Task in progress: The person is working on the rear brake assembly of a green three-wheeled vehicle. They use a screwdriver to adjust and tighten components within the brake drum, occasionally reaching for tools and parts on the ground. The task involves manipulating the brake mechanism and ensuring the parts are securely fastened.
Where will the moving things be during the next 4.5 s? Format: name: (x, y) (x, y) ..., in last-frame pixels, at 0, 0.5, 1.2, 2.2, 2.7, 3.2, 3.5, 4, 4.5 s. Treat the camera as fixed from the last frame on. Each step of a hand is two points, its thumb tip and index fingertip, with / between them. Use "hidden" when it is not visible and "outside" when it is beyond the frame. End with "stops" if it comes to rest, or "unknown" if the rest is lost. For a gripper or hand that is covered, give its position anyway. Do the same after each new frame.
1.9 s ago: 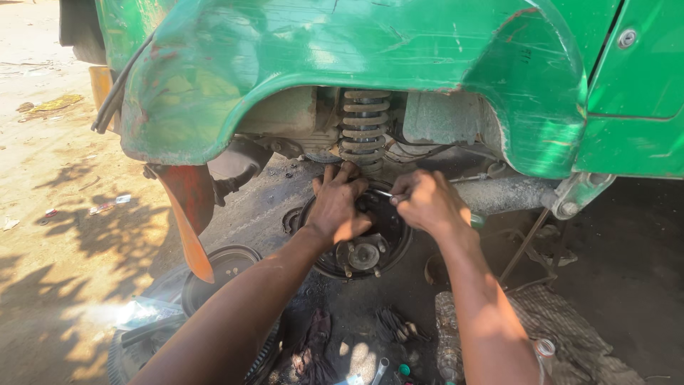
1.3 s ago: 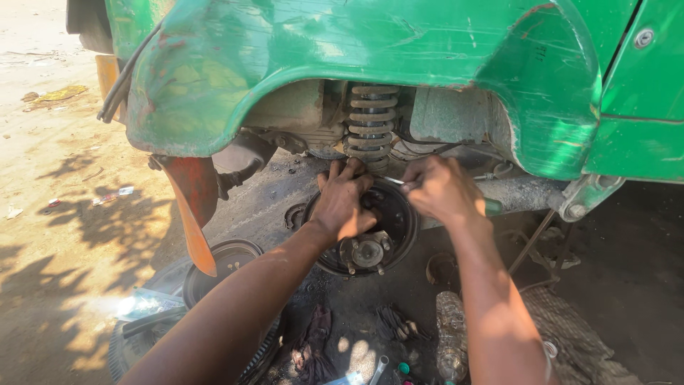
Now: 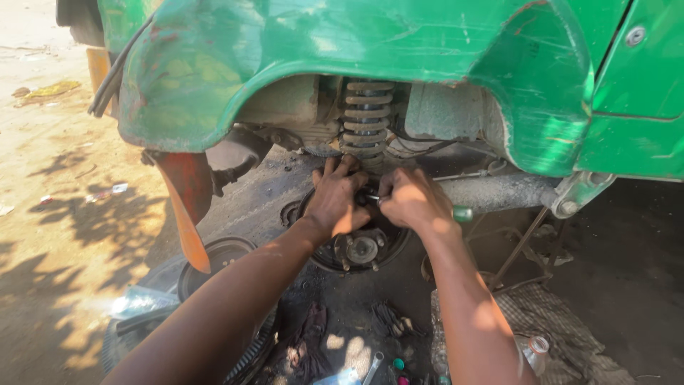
green-handled screwdriver: (419, 205) (468, 275) (482, 236) (422, 182) (423, 186) (438, 183) (427, 179) (421, 182) (418, 182)
right hand: (393, 202)/(387, 197) (437, 250)/(438, 250) (472, 235)/(476, 213) (480, 159)/(473, 157) (475, 170)/(472, 162) (497, 169)/(488, 180) (482, 162)/(477, 172) (465, 154)/(463, 170) (461, 159)/(457, 167)

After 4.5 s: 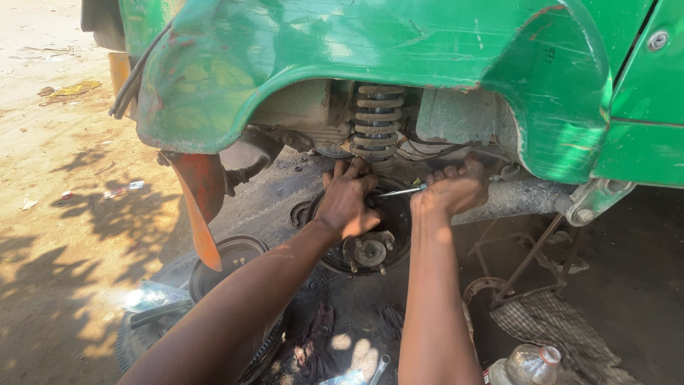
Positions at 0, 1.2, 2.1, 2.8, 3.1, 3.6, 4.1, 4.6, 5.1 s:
green-handled screwdriver: (424, 187) (427, 192) (424, 196) (439, 188) (431, 181) (419, 177) (308, 209) (290, 246) (300, 219)
left hand: (373, 220)/(375, 184) (371, 218)/(374, 185) (371, 215)/(373, 185) (373, 218)/(370, 188) (375, 218)/(361, 193) (377, 222)/(359, 196) (351, 201)/(351, 174) (354, 219)/(356, 199) (349, 213)/(339, 180)
right hand: (468, 164)/(464, 172) (471, 174)/(467, 166) (474, 170)/(472, 168) (497, 169)/(485, 177) (478, 156)/(478, 168) (460, 142)/(462, 158) (283, 205)/(306, 216) (275, 254)/(279, 248) (285, 222)/(301, 223)

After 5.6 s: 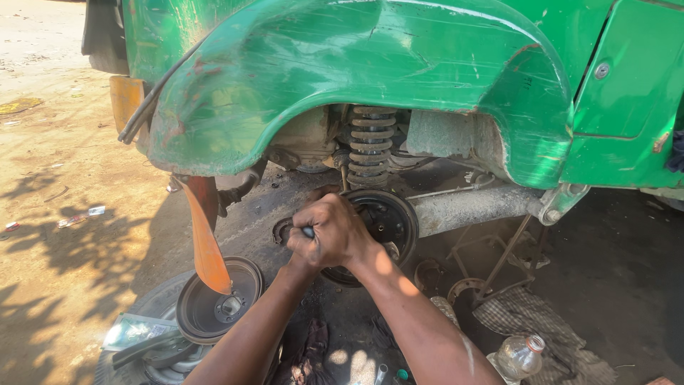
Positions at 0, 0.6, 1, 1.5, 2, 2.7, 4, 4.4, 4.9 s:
green-handled screwdriver: (308, 231) (299, 226) (290, 221) (434, 205) (430, 201) (424, 201) (424, 190) (413, 188) (413, 194)
left hand: (343, 215)/(341, 213) (316, 222)/(325, 209) (330, 214)/(329, 202) (385, 228)/(377, 205) (376, 230)/(363, 208) (376, 230)/(365, 211) (375, 231)/(360, 216) stops
right hand: (299, 234)/(308, 240) (290, 231)/(286, 230) (286, 231)/(289, 230) (480, 169)/(471, 189) (474, 176)/(468, 196) (464, 176)/(459, 194) (464, 163)/(457, 175) (457, 160)/(449, 174) (459, 171)/(451, 182)

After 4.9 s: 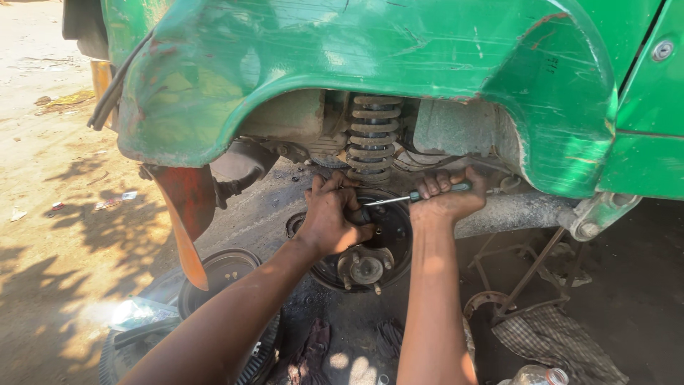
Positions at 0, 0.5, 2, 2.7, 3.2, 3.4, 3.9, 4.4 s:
green-handled screwdriver: (415, 196) (450, 201) (431, 211) (451, 310) (499, 370) (508, 368) (479, 360) (374, 340)
left hand: (366, 235)/(350, 217) (369, 239)/(353, 220) (361, 232)/(357, 208) (296, 326)/(292, 311) (343, 336)/(355, 332) (368, 350)/(372, 341) (354, 355)/(366, 348) (197, 360)/(212, 350)
right hand: (471, 172)/(459, 185) (496, 175)/(486, 188) (495, 170)/(477, 190) (412, 309)/(416, 301) (436, 373)/(435, 356) (457, 379)/(449, 362) (439, 373)/(433, 360) (320, 365)/(324, 352)

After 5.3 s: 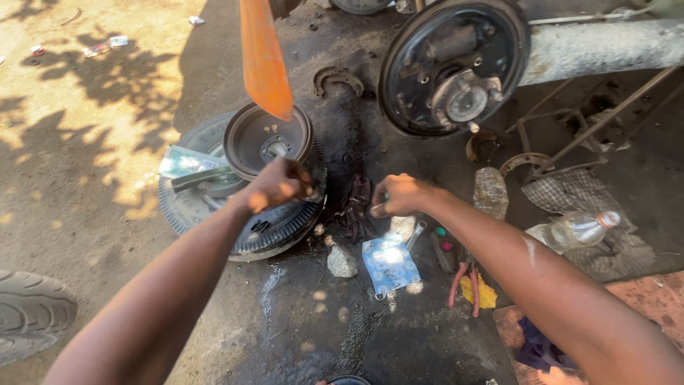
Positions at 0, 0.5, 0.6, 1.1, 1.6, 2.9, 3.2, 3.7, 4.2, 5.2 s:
green-handled screwdriver: (411, 201) (478, 212) (495, 215) (518, 240) (524, 272) (491, 250) (489, 248) (481, 239) (480, 226) (500, 242)
small metal brake cylinder piston: (311, 192) (417, 173) (436, 173) (464, 201) (421, 217) (421, 217) (427, 214) (435, 211) (445, 207) (419, 198)
left hand: (303, 190)/(308, 187) (420, 184)/(423, 174) (437, 183)/(437, 173) (455, 195)/(453, 195) (415, 213)/(403, 211) (415, 212)/(407, 212) (424, 212)/(419, 211) (428, 207)/(428, 211) (441, 202)/(439, 198) (412, 194)/(415, 200)
right hand: (375, 218)/(378, 205) (422, 188)/(431, 175) (445, 181)/(444, 177) (490, 236)/(485, 217) (478, 266)/(457, 240) (455, 250)/(437, 216) (468, 253)/(442, 210) (468, 245)/(448, 207) (450, 229)/(446, 207) (460, 239)/(440, 200)

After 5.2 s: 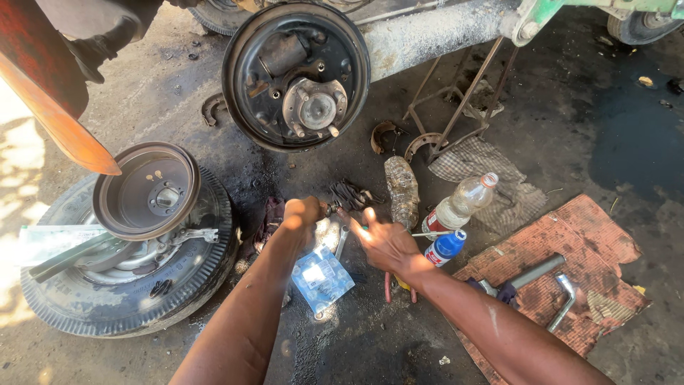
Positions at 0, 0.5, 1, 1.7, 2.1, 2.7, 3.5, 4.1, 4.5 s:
green-handled screwdriver: (409, 235) (409, 237) (427, 256) (382, 232) (380, 227) (380, 217) (431, 255) (424, 262) (417, 255)
small metal brake cylinder piston: (326, 209) (319, 211) (321, 214) (334, 221) (339, 217) (342, 213) (310, 204) (306, 210) (307, 209)
left hand: (318, 206)/(321, 211) (314, 207)/(318, 214) (313, 214)/(313, 220) (321, 217)/(322, 220) (326, 214)/(331, 214) (330, 210)/(336, 210) (298, 199)/(300, 207) (299, 203)/(296, 215) (297, 204)/(296, 211)
right hand: (373, 241)/(342, 207) (382, 242)/(344, 220) (389, 265)/(371, 238) (357, 240)/(344, 218) (356, 243)/(347, 219) (358, 231)/(348, 214) (388, 264)/(372, 237) (388, 268)/(372, 247) (384, 265)/(375, 244)

